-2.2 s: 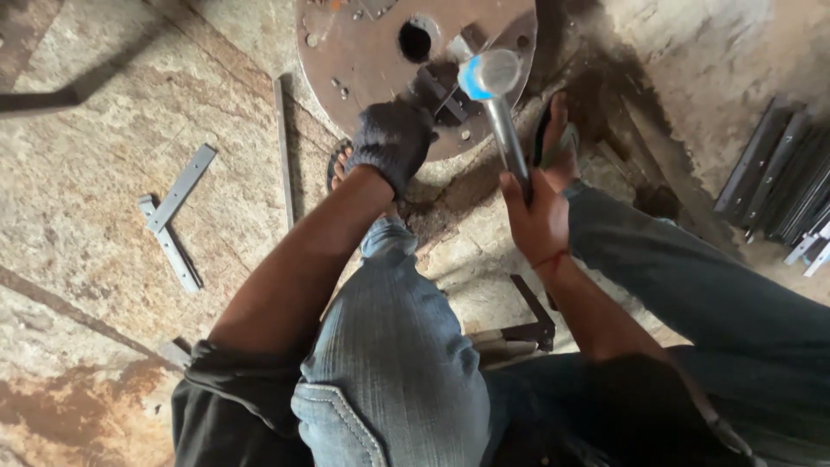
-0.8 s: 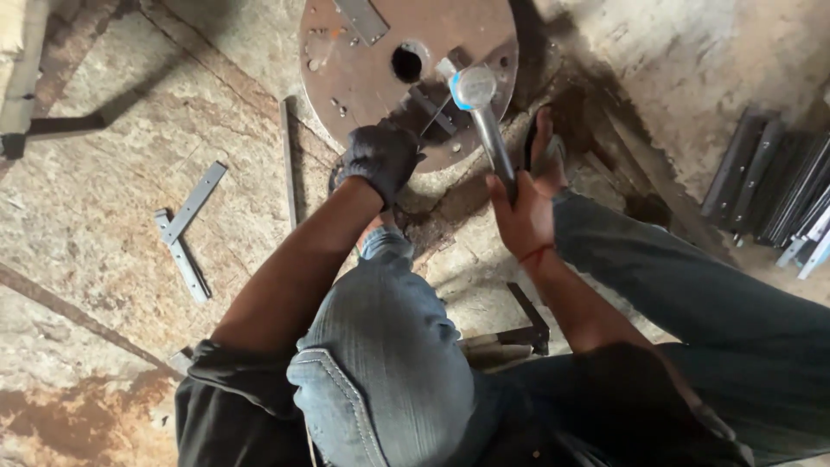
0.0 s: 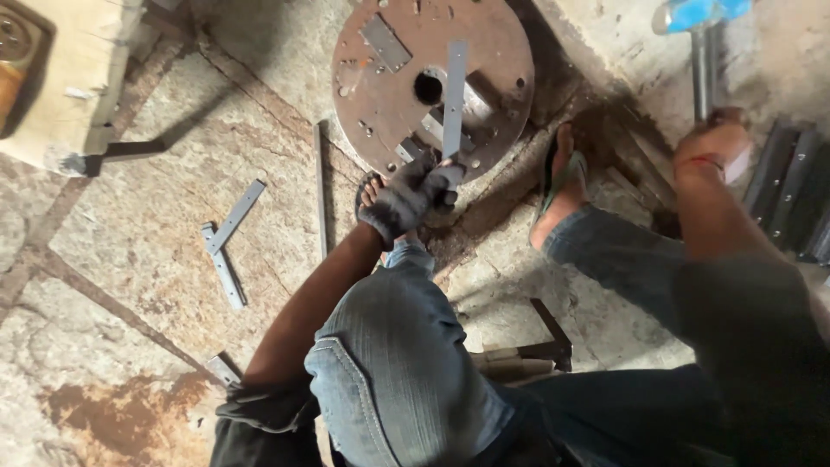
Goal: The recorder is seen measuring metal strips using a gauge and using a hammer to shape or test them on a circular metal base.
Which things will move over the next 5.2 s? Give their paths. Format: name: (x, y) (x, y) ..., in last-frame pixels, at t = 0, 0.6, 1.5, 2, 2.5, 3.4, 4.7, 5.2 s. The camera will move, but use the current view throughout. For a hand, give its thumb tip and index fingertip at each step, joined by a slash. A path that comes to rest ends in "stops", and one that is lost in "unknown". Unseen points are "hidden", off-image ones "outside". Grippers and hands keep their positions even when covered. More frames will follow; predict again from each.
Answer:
blue-headed hammer with steel handle: (704, 80) (690, 95) stops
flat metal strip with holes: (454, 104) (437, 147) (541, 174) (609, 192) (617, 198) (606, 197) (682, 182) (614, 192)
long narrow steel gauge bar: (320, 189) (320, 189) (352, 89) (525, 135) (519, 133) (514, 136) (522, 129) (518, 121)
left hand: (443, 175)/(455, 168) (404, 212)/(388, 186) (391, 189)/(388, 138) (572, 215)/(591, 187) (553, 204)/(578, 177) (570, 206)/(579, 196) (575, 209)/(584, 195) (570, 204)/(583, 177)
right hand: (711, 124)/(713, 115) (437, 179)/(431, 173) (534, 210)/(543, 187) (605, 228)/(617, 201) (610, 235)/(614, 199) (603, 230)/(604, 198) (661, 215)/(661, 193) (607, 224)/(621, 187)

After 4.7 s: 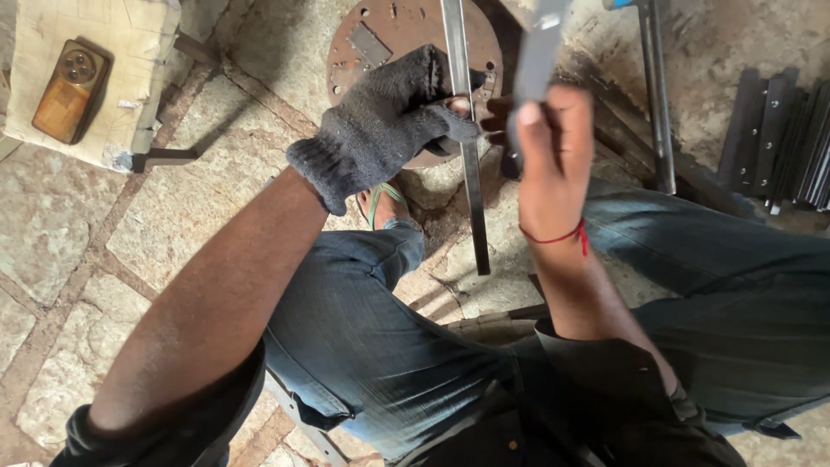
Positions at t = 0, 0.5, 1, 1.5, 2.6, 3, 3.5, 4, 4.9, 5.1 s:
flat metal strip with holes: (532, 80) (490, 103) (487, 109) (483, 106) (546, 101) (486, 111) stops
left hand: (456, 115)/(461, 104) (454, 114)/(460, 92) (459, 114)/(456, 102) (461, 110)/(464, 96) (453, 118)/(464, 87) (461, 120)/(461, 104) (457, 115)/(468, 98) (454, 107)/(460, 94) stops
right hand: (524, 109)/(524, 95) (492, 129)/(496, 99) (487, 127)/(488, 95) (495, 125)/(491, 99) (534, 115)/(530, 110) (485, 131)/(491, 97) (487, 123)/(489, 86) (480, 127)/(481, 85) stops

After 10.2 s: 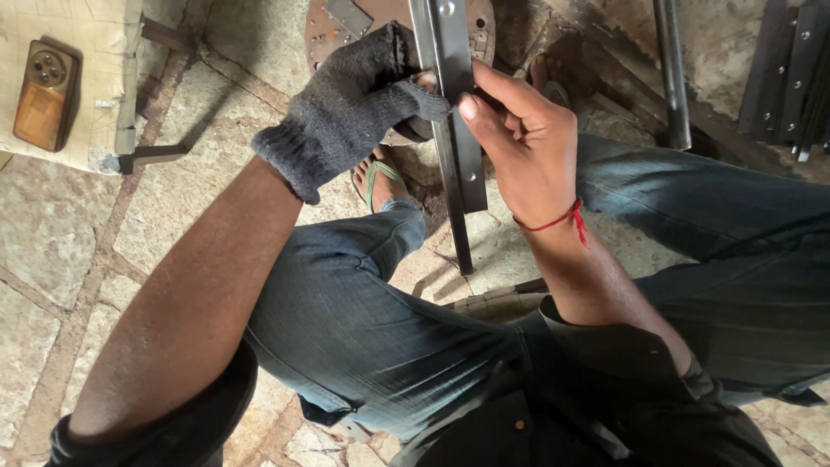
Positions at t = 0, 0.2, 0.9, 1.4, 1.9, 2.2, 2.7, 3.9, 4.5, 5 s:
blue-headed hammer with steel handle: (670, 51) (670, 51) (670, 51) (670, 51) (670, 51) (670, 51) (670, 51) (664, 47) (460, 113) (462, 111)
flat metal strip with holes: (458, 88) (457, 88) (461, 89) (462, 89) (476, 91) (486, 100) (432, 113) (427, 101) (421, 112) (422, 115)
long narrow steel gauge bar: (433, 86) (431, 86) (435, 85) (436, 85) (413, 77) (292, 90) (309, 198) (311, 187) stops
left hand: (432, 84)/(436, 84) (432, 85)/(438, 76) (437, 85)/(443, 73) (437, 84)/(442, 79) (424, 71)/(424, 41) (313, 111)/(284, 107) (331, 193)/(326, 195) (417, 142)/(409, 131) (418, 144)/(409, 140) (417, 145)/(408, 139)
right hand: (463, 106)/(461, 60) (464, 107)/(465, 62) (468, 107)/(466, 61) (468, 106)/(469, 62) (483, 99)/(480, 61) (494, 96)/(492, 84) (436, 119)/(432, 109) (655, 52)/(673, 31) (465, 150)/(485, 157) (467, 142)/(487, 148)

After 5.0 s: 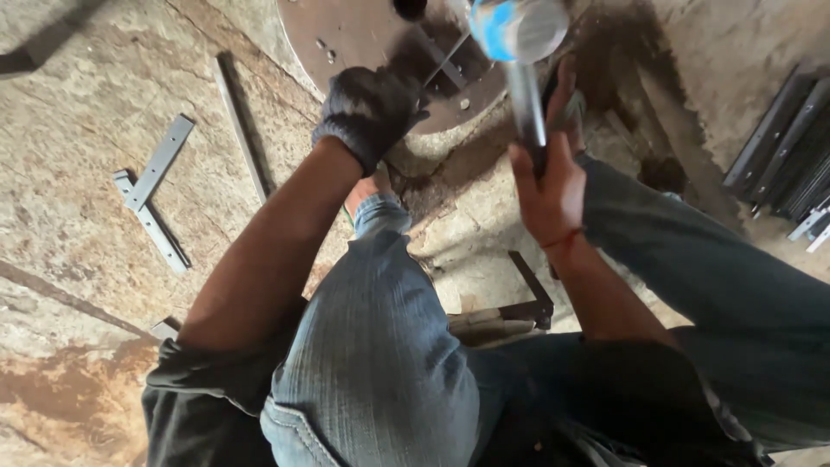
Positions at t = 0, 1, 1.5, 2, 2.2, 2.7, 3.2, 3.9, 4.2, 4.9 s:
blue-headed hammer with steel handle: (527, 104) (519, 106) (505, 104) (529, 90) (632, 59) outside (802, 17) stops
flat metal strip with holes: (442, 65) (446, 65) (442, 66) (450, 50) (465, 31) (413, 19) (424, 83) (571, 100) outside outside
long narrow steel gauge bar: (249, 148) (249, 148) (249, 148) (249, 148) (249, 148) (249, 148) (249, 148) (292, 90) outside outside
left hand: (426, 110)/(412, 95) (430, 112)/(419, 90) (435, 104)/(415, 86) (435, 105)/(419, 85) (432, 107)/(421, 92) (405, 124)/(414, 118) (370, 148)/(368, 127) (339, 147)/(303, 90) (819, 209)/outside outside
right hand: (514, 146)/(532, 153) (510, 145)/(527, 151) (497, 151)/(517, 155) (516, 137)/(530, 153) (607, 96)/(608, 106) (708, 18)/(701, 23) (432, 103)/(437, 89) (566, 171)/(580, 136) (794, 255)/(828, 217) outside

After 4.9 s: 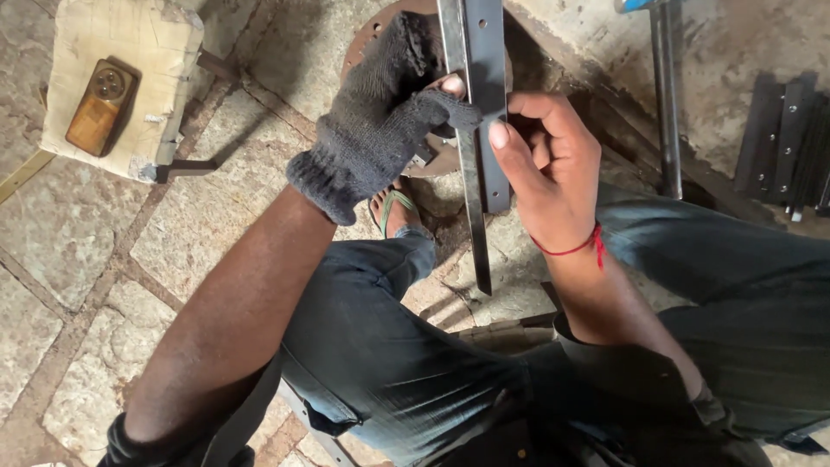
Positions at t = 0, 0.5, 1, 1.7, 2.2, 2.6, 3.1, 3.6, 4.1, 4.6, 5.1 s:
right hand: (495, 131)/(502, 113) (493, 128)/(497, 109) (493, 133)/(496, 113) (495, 126)/(501, 100) (489, 129)/(490, 100) stops

